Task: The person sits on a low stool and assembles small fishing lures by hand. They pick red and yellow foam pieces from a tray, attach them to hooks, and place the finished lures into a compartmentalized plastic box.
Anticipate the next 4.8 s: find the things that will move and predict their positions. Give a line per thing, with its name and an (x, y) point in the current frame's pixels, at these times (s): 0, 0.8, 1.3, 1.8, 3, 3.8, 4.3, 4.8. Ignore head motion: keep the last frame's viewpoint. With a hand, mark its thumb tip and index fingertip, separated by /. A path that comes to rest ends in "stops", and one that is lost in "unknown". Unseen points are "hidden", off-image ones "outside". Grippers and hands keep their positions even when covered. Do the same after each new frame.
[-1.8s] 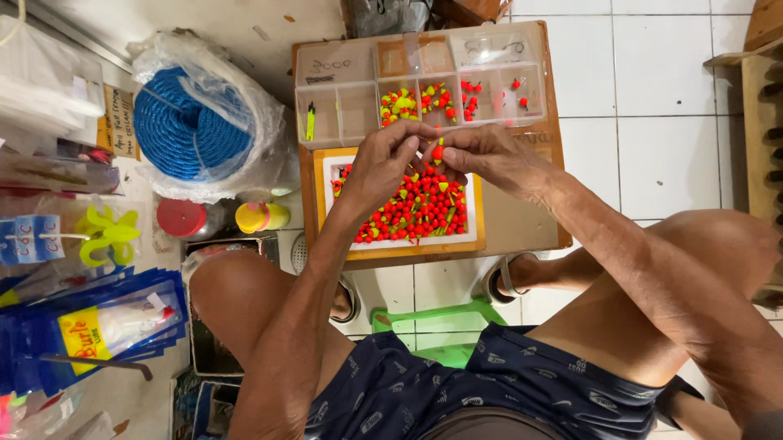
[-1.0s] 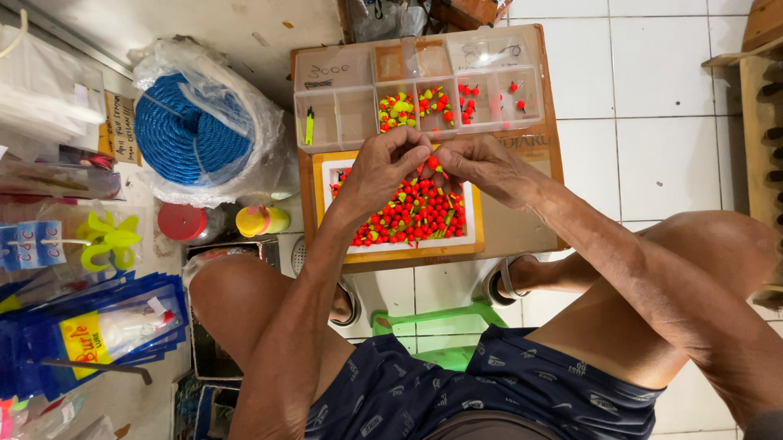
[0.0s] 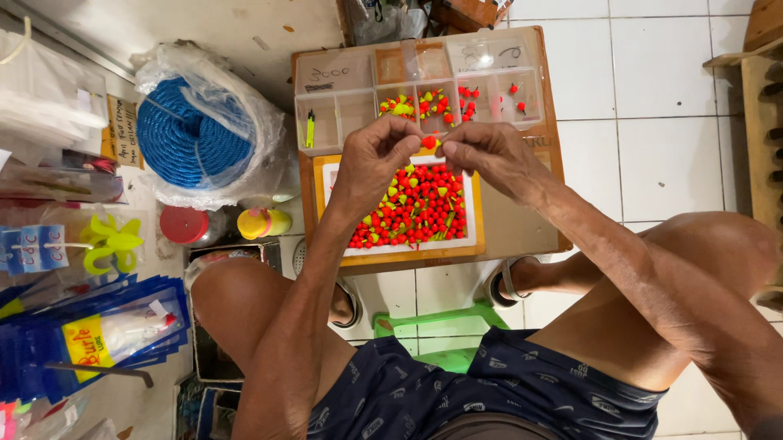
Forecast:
small red foam lure: hidden hidden hidden hidden hidden (440, 164) (444, 157) (468, 127)
left hand: (419, 137)/(422, 135) (383, 124)/(395, 117) (380, 118)/(391, 112) (379, 119)/(392, 113) (376, 120)/(388, 113) (423, 160)/(437, 147) (413, 150)/(427, 143) (407, 145)/(421, 140)
right hand: (446, 147)/(439, 155) (475, 112)/(467, 109) (458, 178)/(460, 175) (461, 207)/(453, 197) (446, 199)/(437, 188) (446, 168)/(434, 157) (450, 154)/(434, 151) (475, 126)/(464, 122)

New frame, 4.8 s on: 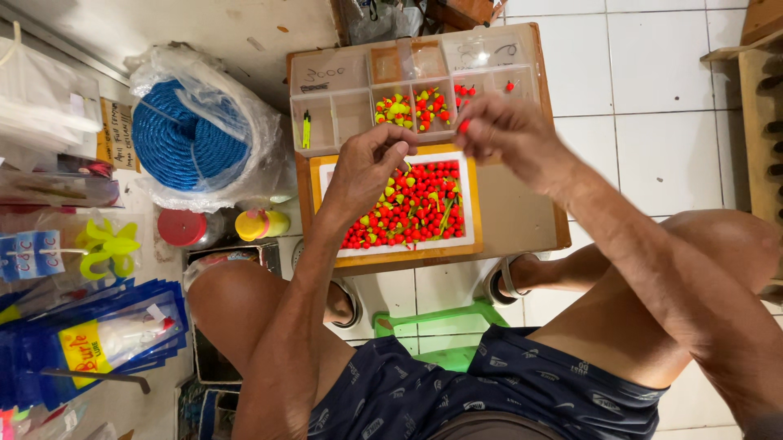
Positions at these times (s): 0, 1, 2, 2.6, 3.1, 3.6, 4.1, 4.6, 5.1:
small red foam lure: (462, 126) (493, 95) hidden hidden hidden hidden hidden hidden hidden
yellow foam lure with red tip: hidden hidden hidden (434, 157) (428, 147) (433, 151) (433, 104) hidden hidden
left hand: (402, 145)/(416, 140) (398, 143)/(412, 142) (401, 142)/(413, 138) (425, 161)/(434, 134) (422, 153)/(428, 130) (396, 141)/(403, 122) (368, 123)/(378, 113) stops
right hand: (470, 125)/(459, 122) (499, 95)/(490, 92) (435, 203)/(428, 196) (432, 164)/(427, 141) (443, 152)/(436, 137) (434, 158)/(435, 150) (418, 106)/(416, 97) (435, 120)/(426, 112) (422, 195)/(417, 188)

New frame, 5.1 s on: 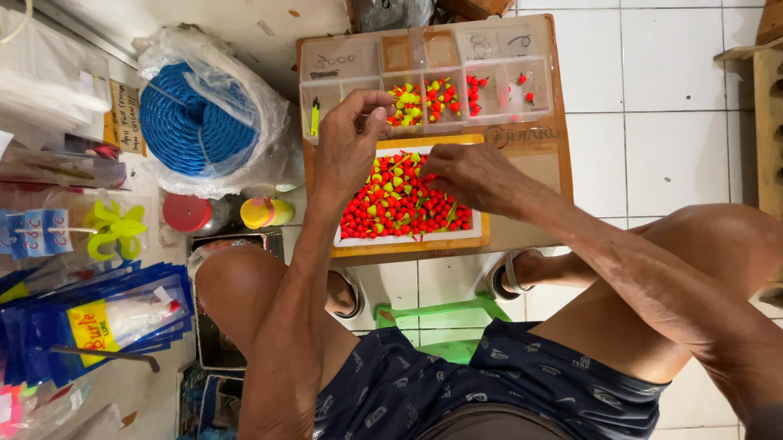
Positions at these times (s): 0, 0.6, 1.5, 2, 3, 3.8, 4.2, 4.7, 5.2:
red and yellow foam lure: hidden hidden (444, 145) (445, 146) (441, 133) (441, 132) (442, 131) (445, 122) (458, 103)
left hand: (380, 110)/(392, 98) (390, 115)/(403, 105) (438, 146)/(450, 118) (440, 137)/(441, 130) (431, 133)/(436, 129) (434, 131)/(434, 133) (431, 130)/(433, 133) (419, 121)/(423, 125) (402, 104)/(414, 121)
right hand: (432, 184)/(427, 177) (426, 197)/(426, 186) (451, 146)/(442, 142) (453, 134)/(443, 137) (448, 135)/(445, 134) (447, 135)/(445, 130) (452, 133)/(442, 131) (456, 127)/(448, 125) (467, 111)/(460, 108)

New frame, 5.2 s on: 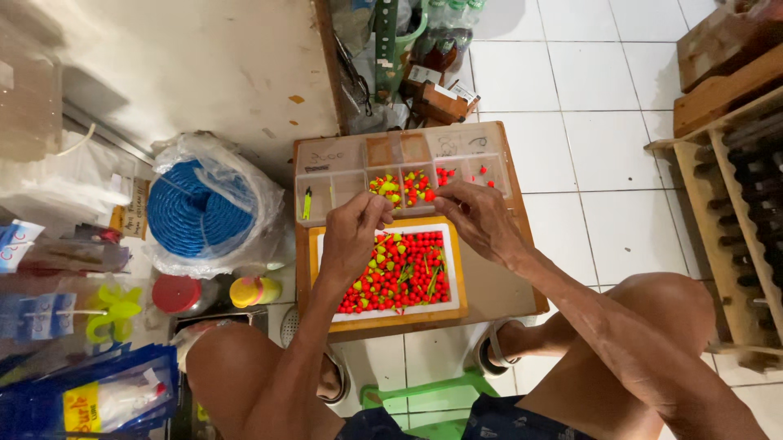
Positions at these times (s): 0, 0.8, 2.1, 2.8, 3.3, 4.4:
left hand: (381, 197)/(393, 210) (374, 194)/(389, 206) (365, 193)/(381, 206) (368, 195)/(385, 205) (372, 196)/(387, 206) (416, 229)/(425, 225)
right hand: (436, 201)/(430, 199) (446, 190)/(442, 188) (455, 199)/(449, 194) (425, 253)/(423, 247) (408, 254)/(407, 249) (421, 238)/(414, 242)

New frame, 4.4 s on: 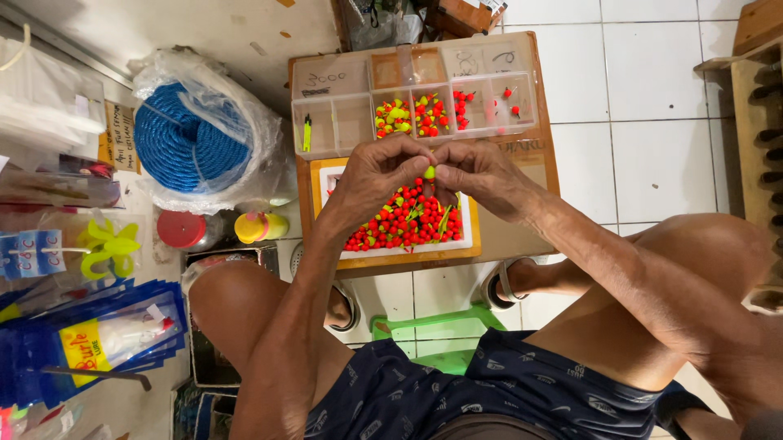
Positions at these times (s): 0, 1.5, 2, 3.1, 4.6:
yellow foam lure with red tip: (429, 172) (444, 115) (409, 107) hidden hidden
left hand: (429, 160)/(439, 155) (347, 110)/(359, 100) (342, 108)/(355, 102) (352, 112)/(367, 106) (373, 125)/(386, 120)
right hand: (435, 171)/(426, 176) (449, 126)/(448, 135) (412, 118)/(415, 125) (401, 99)/(417, 104) (458, 185)/(461, 182)

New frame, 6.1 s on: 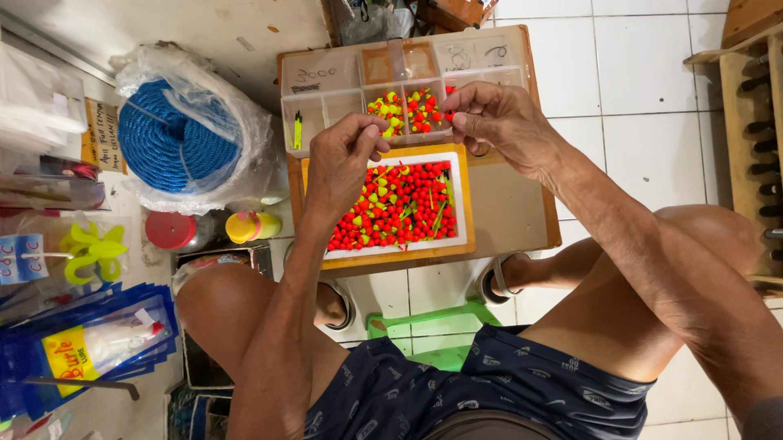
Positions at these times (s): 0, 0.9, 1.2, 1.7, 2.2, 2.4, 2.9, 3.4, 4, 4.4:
yellow cone-shaped foam lure: hidden hidden hidden hidden (413, 154) (420, 162) (435, 183) hidden hidden hidden
left hand: (372, 128)/(388, 130) (366, 125)/(380, 125) (367, 124)/(383, 122) (367, 126)/(383, 124) (371, 125)/(388, 123) (374, 128)/(389, 127) (377, 127)/(391, 125) (348, 116)/(364, 111) (351, 117)/(368, 114) (355, 122)/(371, 118)
right hand: (452, 121)/(442, 113) (489, 99)/(481, 81) (449, 153)/(443, 150) (401, 161)/(405, 160) (422, 140)/(416, 139) (429, 149)/(424, 145) (436, 168)/(431, 165) (408, 115)/(404, 109) (447, 160)/(442, 155) (446, 168)/(442, 155)

